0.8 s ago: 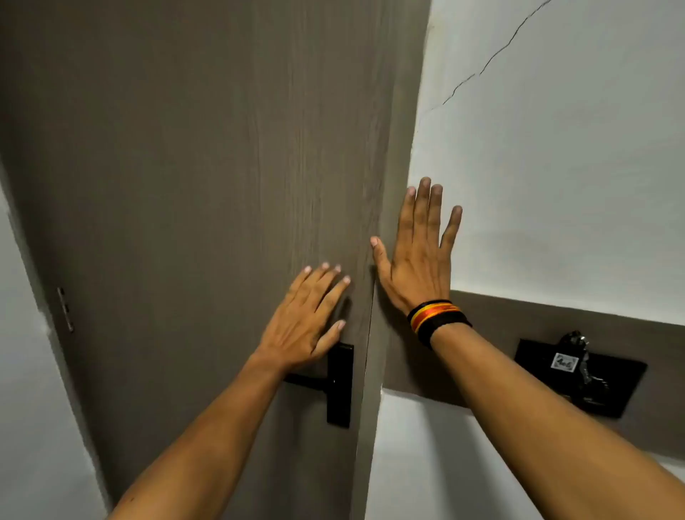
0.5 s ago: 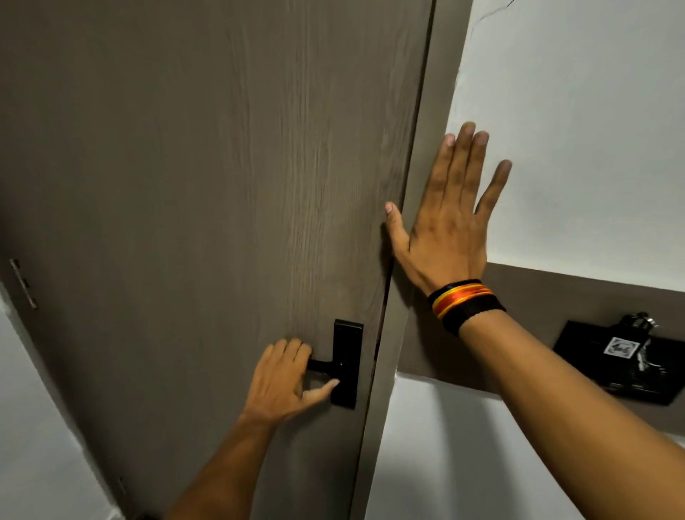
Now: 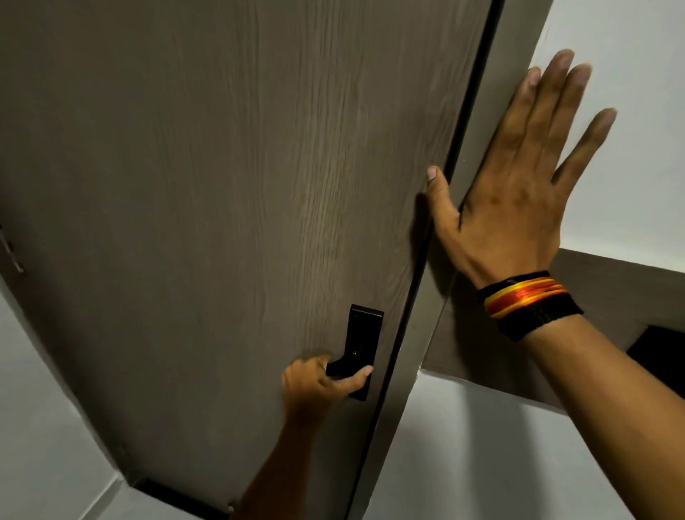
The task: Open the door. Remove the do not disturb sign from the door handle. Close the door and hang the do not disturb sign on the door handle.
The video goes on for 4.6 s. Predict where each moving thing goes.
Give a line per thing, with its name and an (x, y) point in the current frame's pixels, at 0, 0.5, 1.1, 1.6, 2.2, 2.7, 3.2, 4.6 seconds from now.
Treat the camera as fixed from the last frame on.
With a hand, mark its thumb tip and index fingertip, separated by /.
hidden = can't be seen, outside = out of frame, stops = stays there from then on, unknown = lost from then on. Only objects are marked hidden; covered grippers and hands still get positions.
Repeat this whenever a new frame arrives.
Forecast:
brown wooden door with black handle: (225, 247) (225, 268) (208, 289) (83, 337) outside outside (2, 368) (201, 229)
white do not disturb sign: hidden hidden hidden outside outside outside (143, 469) (480, 350)
left hand: (363, 362)/(330, 392) (366, 384)/(330, 414) (322, 465)/(280, 487) outside outside outside outside (347, 444)/(270, 451)
right hand: (435, 157)/(545, 71) (456, 143)/(545, 77) (407, 422)/(399, 391) outside outside outside (155, 492)/(133, 441) (454, 287)/(508, 309)

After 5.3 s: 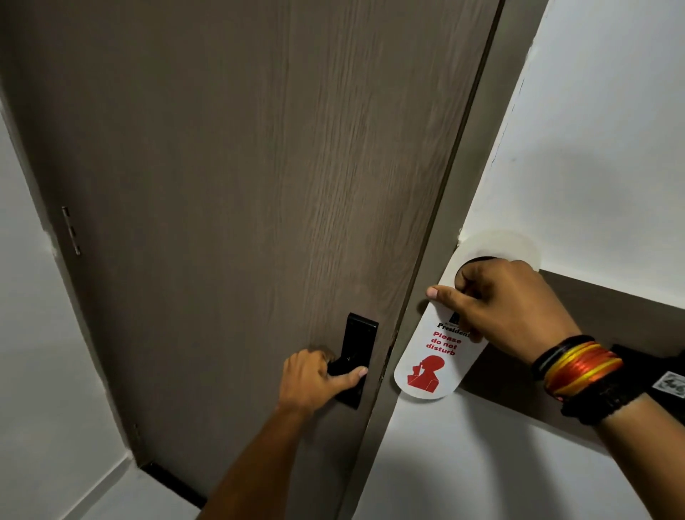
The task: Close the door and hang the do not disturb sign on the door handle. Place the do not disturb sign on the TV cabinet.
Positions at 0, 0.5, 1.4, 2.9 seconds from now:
brown wooden door with black handle: (246, 241) (248, 256) (235, 252) hidden
white do not disturb sign: (455, 322) (450, 319) (447, 325) outside
left hand: (364, 366)/(320, 379) (373, 363)/(328, 370) (377, 346)/(337, 347) outside
right hand: (427, 287)/(465, 308) (424, 287)/(457, 311) (424, 287)/(448, 306) outside

